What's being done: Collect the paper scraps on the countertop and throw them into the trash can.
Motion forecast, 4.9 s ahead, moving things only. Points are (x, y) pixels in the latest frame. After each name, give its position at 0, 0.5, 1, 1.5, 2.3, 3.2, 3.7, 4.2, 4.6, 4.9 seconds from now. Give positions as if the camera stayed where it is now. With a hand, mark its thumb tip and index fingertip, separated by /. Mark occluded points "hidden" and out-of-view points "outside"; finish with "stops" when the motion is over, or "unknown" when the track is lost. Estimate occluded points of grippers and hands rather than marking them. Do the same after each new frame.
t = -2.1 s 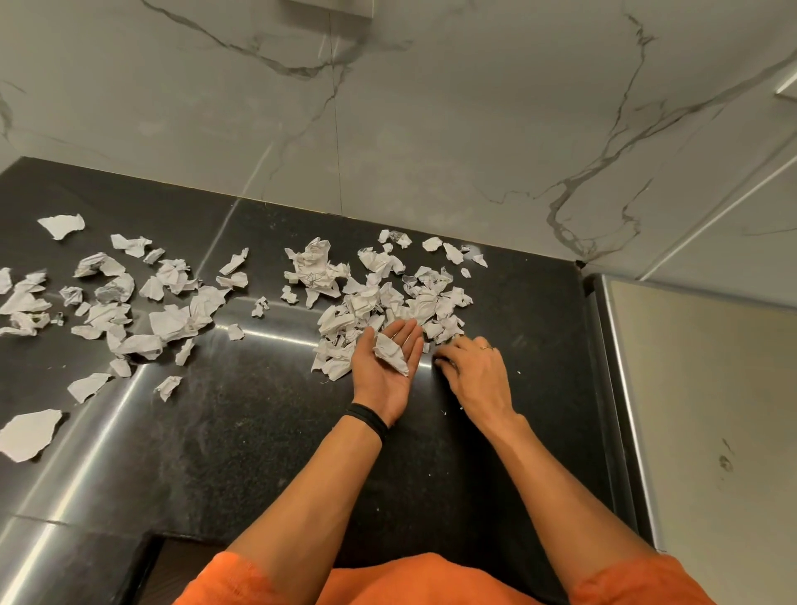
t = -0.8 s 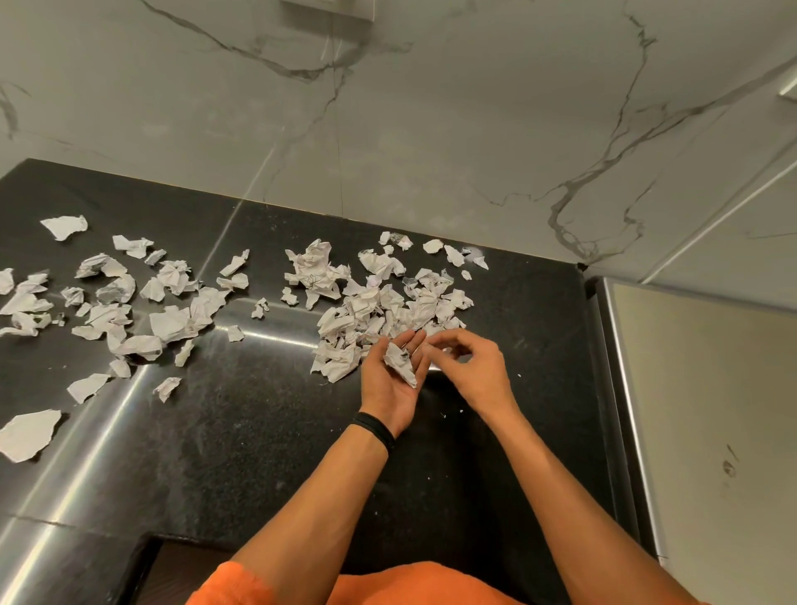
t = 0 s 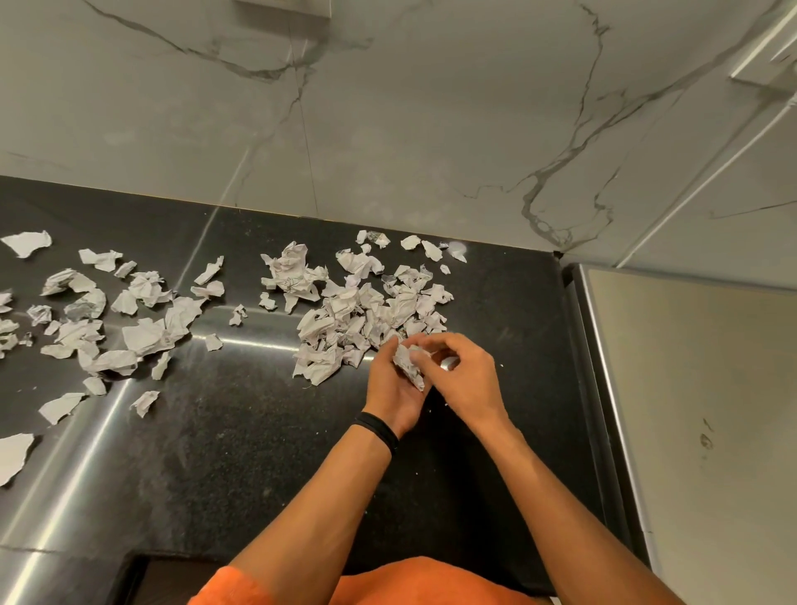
handful of crumpled white paper scraps: (408, 364) (398, 361) (401, 359) (397, 360) (400, 355) (396, 356) (410, 355) (375, 360) (383, 362) (365, 368)
left hand: (397, 341)/(427, 341) (383, 337)/(411, 334) (384, 337)/(412, 332) (381, 336)/(408, 334) (387, 329)/(412, 329) (384, 331)/(409, 327) (398, 334)/(426, 333) (360, 336)/(386, 331) (366, 341)/(394, 334) (348, 345)/(375, 337)
right hand: (416, 352)/(418, 341) (436, 347)/(436, 340) (435, 331)/(434, 324) (447, 334)/(448, 327) (450, 343)/(448, 336) (444, 351)/(443, 339) (412, 348)/(414, 339) (436, 340)/(431, 332) (392, 338)/(395, 329) (406, 347)/(416, 337)

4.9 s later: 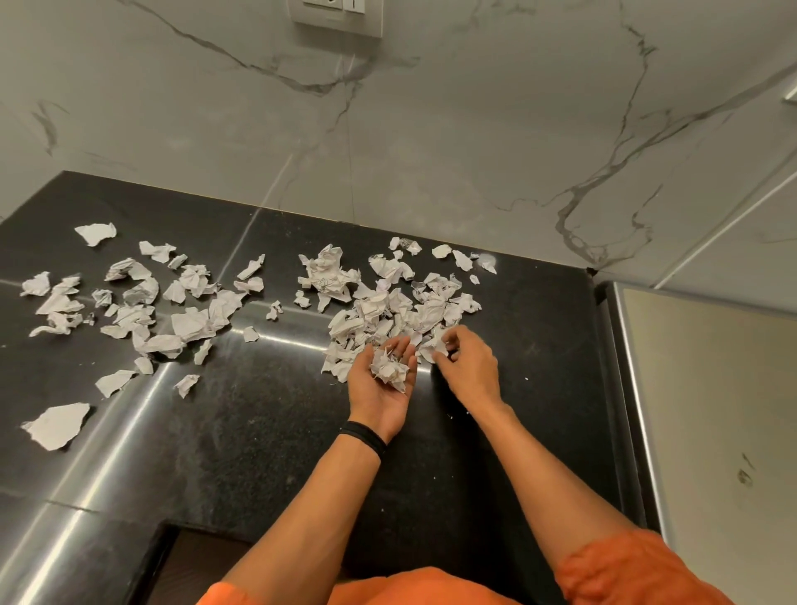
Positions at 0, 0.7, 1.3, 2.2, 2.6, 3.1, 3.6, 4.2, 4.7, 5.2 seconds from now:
handful of crumpled white paper scraps: (390, 369) (375, 374) (404, 371) (414, 366) (396, 363) (406, 364) (397, 364) (394, 360) (421, 351) (407, 351)
left hand: (376, 346)/(402, 340) (362, 347)/(387, 341) (388, 350)/(417, 341) (403, 341)/(426, 341) (387, 339)/(410, 336) (393, 341)/(416, 337) (385, 342)/(409, 335) (382, 339)/(404, 332) (408, 330)/(431, 324) (395, 331)/(419, 327)
right hand: (431, 352)/(442, 344) (422, 351)/(423, 343) (412, 348)/(411, 343) (439, 340)/(436, 334) (450, 344)/(447, 331) (441, 336)/(442, 323) (441, 333)/(433, 319) (436, 344)/(435, 327) (445, 318)/(452, 305) (460, 334)/(460, 334)

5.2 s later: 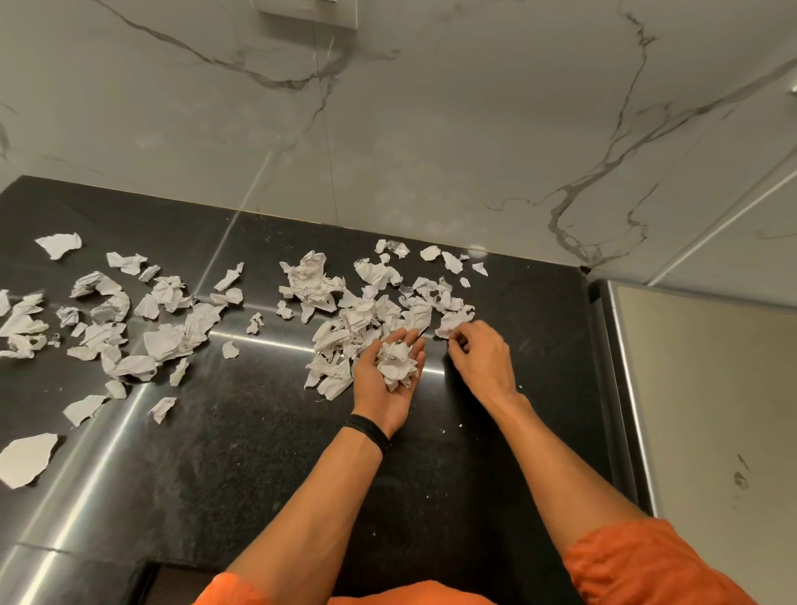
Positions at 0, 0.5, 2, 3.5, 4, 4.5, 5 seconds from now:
handful of crumpled white paper scraps: (396, 363) (401, 362) (422, 361) (416, 347) (421, 352) (428, 352) (431, 349)
left hand: (383, 343)/(407, 337) (389, 340)/(414, 334) (409, 341)/(436, 335) (404, 327)/(428, 323) (408, 330)/(433, 327) (411, 332)/(436, 326) (415, 328)/(440, 322)
right hand: (451, 342)/(450, 342) (451, 342)/(448, 333) (448, 327)/(446, 315) (445, 308)/(444, 295) (483, 310)/(482, 301) (431, 341)/(447, 332) (439, 315)/(443, 308)

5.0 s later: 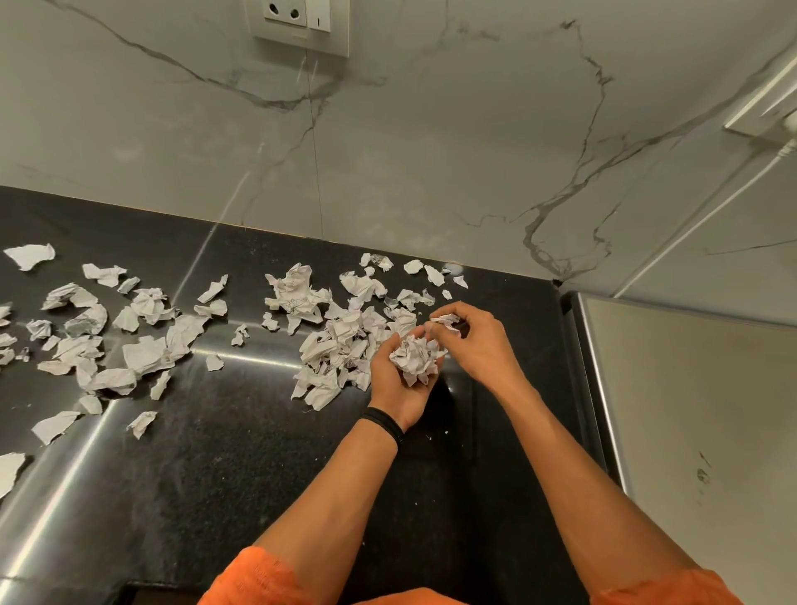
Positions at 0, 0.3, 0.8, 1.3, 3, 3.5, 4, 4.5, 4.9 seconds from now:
handful of crumpled white paper scraps: (417, 358) (416, 357) (409, 375) outside hidden hidden hidden hidden hidden
left hand: (402, 338)/(426, 331) (400, 338)/(423, 332) (395, 351)/(418, 338) (314, 577)/(337, 543) outside outside (420, 465)/(420, 443) (446, 314)/(453, 309) (403, 278)/(427, 279)
right hand: (426, 324)/(430, 317) (434, 312)/(422, 324) (430, 341)/(418, 338) outside/(327, 566) outside outside (451, 478)/(440, 474) (485, 333)/(483, 322) (450, 305)/(446, 292)

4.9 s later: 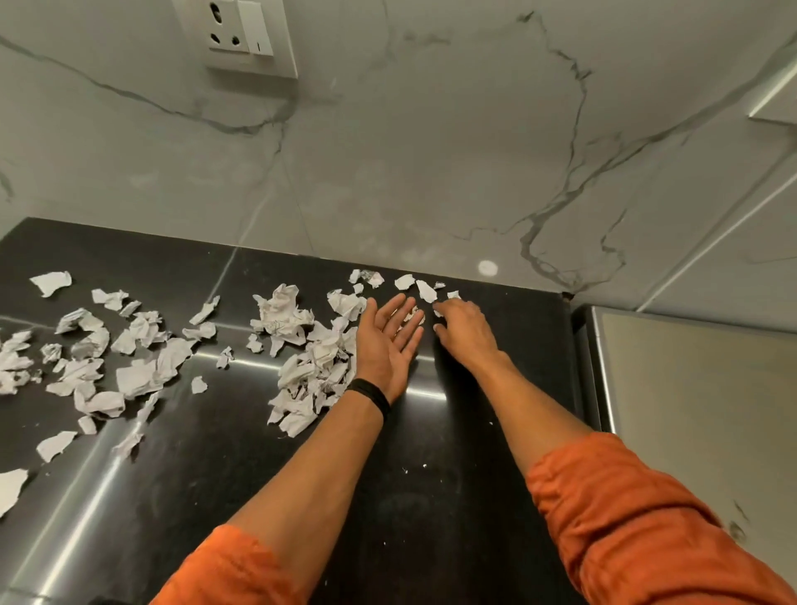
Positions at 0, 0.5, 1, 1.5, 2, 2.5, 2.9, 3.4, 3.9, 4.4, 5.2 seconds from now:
handful of torn white paper scraps: hidden (413, 328) (404, 325) (402, 323) (384, 325) (401, 321) (378, 319) (365, 316) (325, 308) (334, 308) (299, 318)
oblong white paper scrap: (426, 291) (426, 291) (426, 291) (426, 291) (432, 294) (401, 319) (378, 317) hidden hidden hidden hidden
small rounded white paper scrap: (405, 282) (405, 282) (405, 282) (405, 282) (405, 282) (405, 282) (404, 283) (363, 287) hidden hidden hidden
left hand: (377, 302)/(406, 300) (400, 304)/(425, 298) (396, 296)/(418, 293) (388, 300)/(414, 295) (372, 300)/(395, 295) (388, 305)/(409, 297) (367, 301)/(387, 294) (352, 295)/(371, 289) (315, 293)/(331, 285) (320, 293)/(338, 288) (284, 304)/(304, 297)
right hand: (439, 325)/(436, 310) (424, 324)/(421, 317) (456, 307)/(450, 300) (445, 283)/(437, 273) (433, 299)/(428, 290) (414, 318)/(411, 297) (415, 290)/(402, 276) (366, 291)/(362, 283) (365, 276)/(362, 269) (338, 292)/(338, 288) (370, 289)/(366, 290)

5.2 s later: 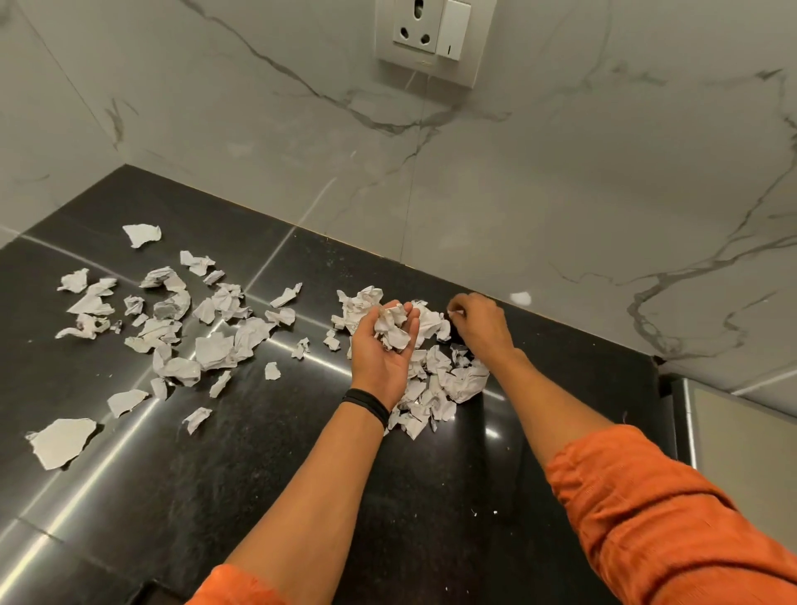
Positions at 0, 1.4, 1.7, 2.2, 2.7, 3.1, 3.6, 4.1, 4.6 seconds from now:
handful of torn white paper scraps: (392, 327) (395, 351) (413, 351) (430, 369) (400, 368) (424, 365) (425, 368) (419, 363) (427, 359)
left hand: (382, 310)/(400, 306) (381, 336)/(403, 327) (400, 334)/(422, 329) (423, 353)/(443, 348) (389, 351)/(413, 343) (409, 344)/(439, 339) (414, 347)/(439, 343) (406, 342)/(429, 338) (415, 337)/(441, 333)
right hand: (456, 309)/(450, 310) (454, 342)/(451, 334) (465, 351)/(466, 343) (443, 405)/(438, 386) (450, 337)/(448, 320) (437, 363)/(438, 349) (487, 336)/(483, 327) (477, 339)/(476, 328) (490, 316)/(485, 311)

